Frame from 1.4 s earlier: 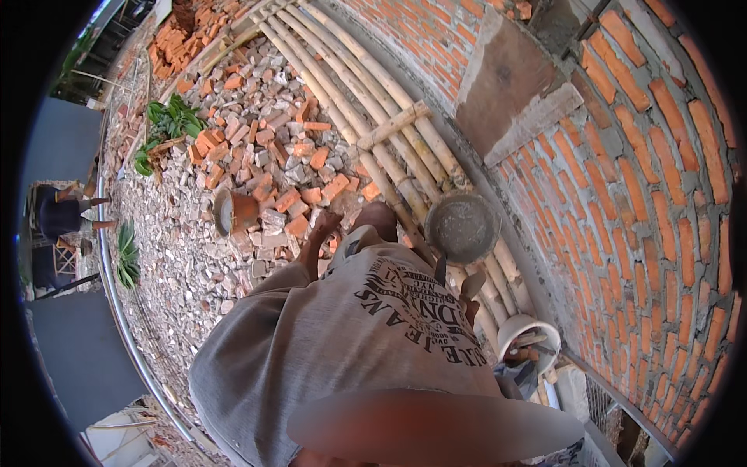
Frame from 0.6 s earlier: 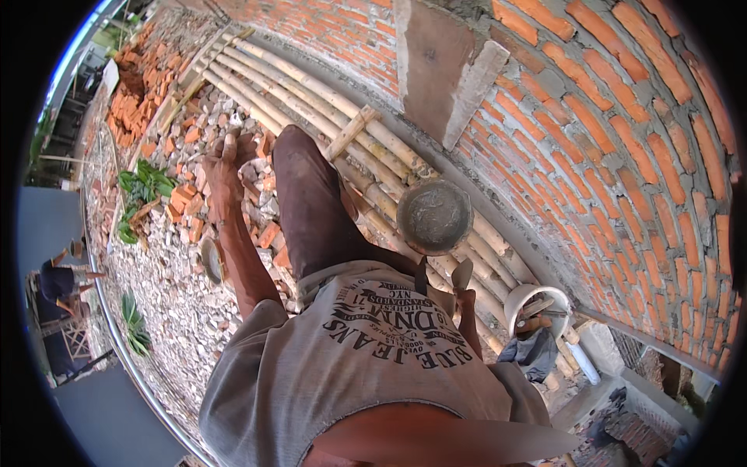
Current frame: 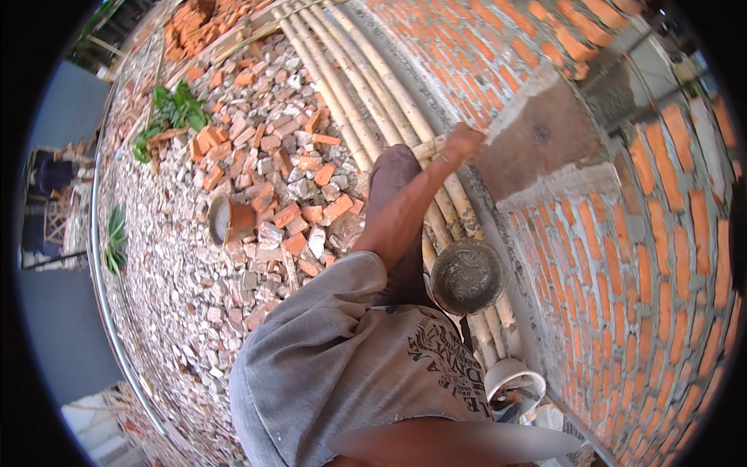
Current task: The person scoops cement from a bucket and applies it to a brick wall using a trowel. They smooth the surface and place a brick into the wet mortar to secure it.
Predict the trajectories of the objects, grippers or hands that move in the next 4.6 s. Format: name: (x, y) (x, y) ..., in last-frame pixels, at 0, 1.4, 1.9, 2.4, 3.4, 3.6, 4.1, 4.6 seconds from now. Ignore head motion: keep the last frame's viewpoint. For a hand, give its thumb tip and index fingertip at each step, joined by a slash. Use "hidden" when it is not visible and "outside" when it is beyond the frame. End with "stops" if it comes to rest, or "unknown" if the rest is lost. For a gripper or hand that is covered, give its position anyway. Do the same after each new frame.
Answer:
metal trowel with wooden handle: hidden (477, 337) (537, 293) (604, 185) (613, 156) (624, 161) (610, 133) (599, 147)
left hand: (489, 133)/(485, 138) (479, 125)/(476, 130) (484, 120)/(479, 125) (477, 118)/(474, 124) stops
right hand: (458, 336)/(464, 343) (466, 350)/(473, 354) (521, 324)/(530, 321) (615, 237)/(627, 224) (627, 207)/(634, 199) (637, 217)/(641, 206) (629, 170)/(628, 165) (619, 175)/(618, 173)

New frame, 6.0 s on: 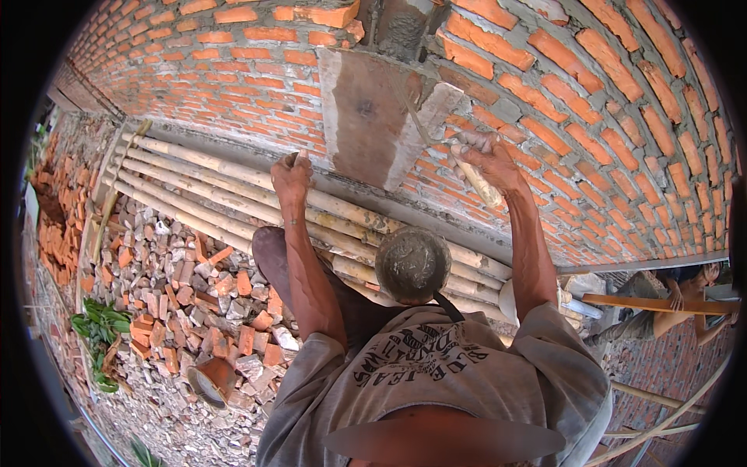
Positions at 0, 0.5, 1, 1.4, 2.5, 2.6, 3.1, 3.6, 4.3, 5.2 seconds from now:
metal trowel with wooden handle: (430, 131) (401, 130) (395, 21) (367, 22) (399, 29) (415, 42) (440, 174) (439, 128) (432, 166) (445, 74)
right hand: (455, 153)/(450, 147) (458, 164)/(448, 130) (453, 16)/(435, 2) (400, 13)/(406, 11) (469, 40)/(453, 18) (508, 85)/(492, 55) (472, 217)/(476, 202) (481, 162)/(488, 147) (470, 200)/(478, 185) (504, 126)/(505, 113)

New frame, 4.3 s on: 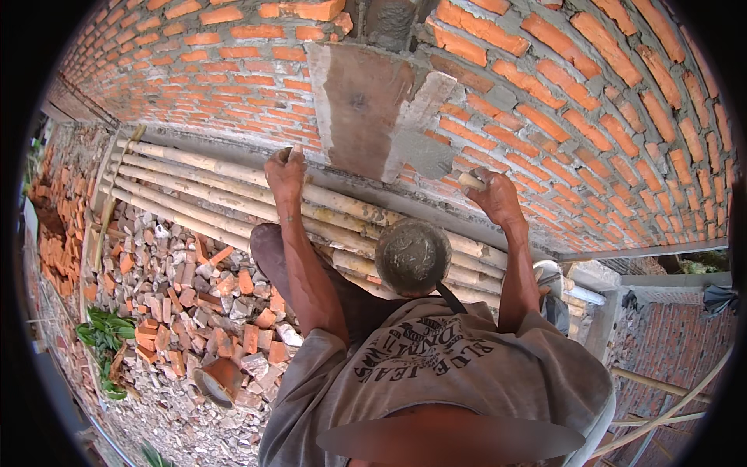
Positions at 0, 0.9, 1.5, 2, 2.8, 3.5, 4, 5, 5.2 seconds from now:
metal trowel with wooden handle: (428, 156) (437, 63) (418, 52) (485, 162) (428, 252) (431, 249) stops
right hand: (468, 190)/(475, 174) (500, 114)/(500, 100) (477, 93)/(478, 83) (483, 180)/(492, 166) (455, 277)/(460, 270) stops

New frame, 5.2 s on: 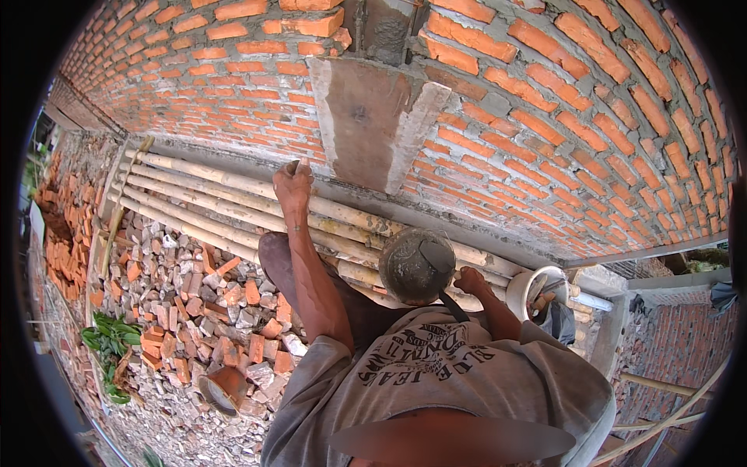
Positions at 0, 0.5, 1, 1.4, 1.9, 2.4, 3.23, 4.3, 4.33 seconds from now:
left hand: (305, 160)/(304, 169) (306, 161)/(305, 169) (304, 160)/(307, 168) (304, 162)/(305, 168) (317, 149)/(315, 163) (340, 147)/(336, 159) (344, 153)/(340, 162) (322, 159)/(310, 171) (325, 158)/(313, 170)
right hand: (457, 284)/(462, 278) (457, 284)/(462, 278) (456, 284)/(462, 277) (455, 285)/(461, 278) (443, 288)/(446, 285) (443, 291)/(445, 290) (446, 288)/(445, 286) (439, 275)/(440, 272) (440, 276)/(440, 272)

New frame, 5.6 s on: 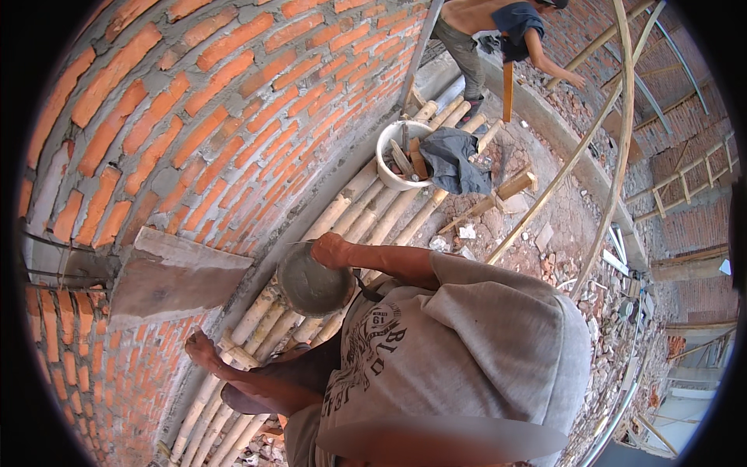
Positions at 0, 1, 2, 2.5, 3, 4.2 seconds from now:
metal trowel with wooden handle: (303, 258) (305, 258) (307, 256) (306, 257) (321, 253) (319, 251)
left hand: (196, 326)/(204, 339) (197, 323)/(200, 334) (196, 324)/(199, 333) (199, 324)/(198, 331) (203, 323)/(203, 334) (214, 353)/(217, 362)
right hand: (328, 261)/(326, 258) (327, 258)/(327, 257) (325, 255)/(325, 256) (327, 254)/(329, 253) (336, 243)/(336, 241) (327, 242)/(325, 227)

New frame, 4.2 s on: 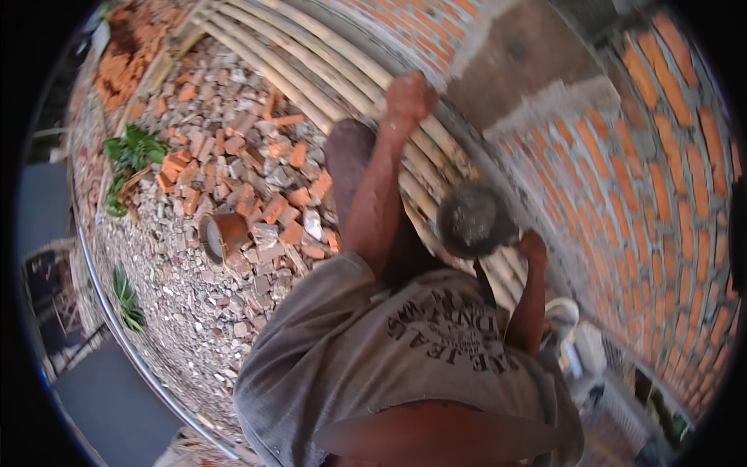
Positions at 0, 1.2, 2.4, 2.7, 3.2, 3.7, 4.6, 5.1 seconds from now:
metal trowel with wooden handle: (502, 231) (486, 228) (478, 211) (482, 216) (481, 224) (480, 223) (483, 222) (477, 216)
left hand: (433, 91)/(419, 90) (438, 95)/(430, 93) (437, 97)/(429, 91) (448, 99)/(439, 88) (454, 100)/(445, 88) (459, 102)/(451, 91) (458, 100)/(450, 93) (446, 100)/(434, 90)
right hand: (511, 243)/(522, 243) (496, 229)/(499, 228) (495, 212)/(499, 208) (494, 216)/(500, 210) (491, 224)/(499, 220) (490, 223)/(500, 219) (490, 219)/(501, 216) (487, 220)/(490, 220)

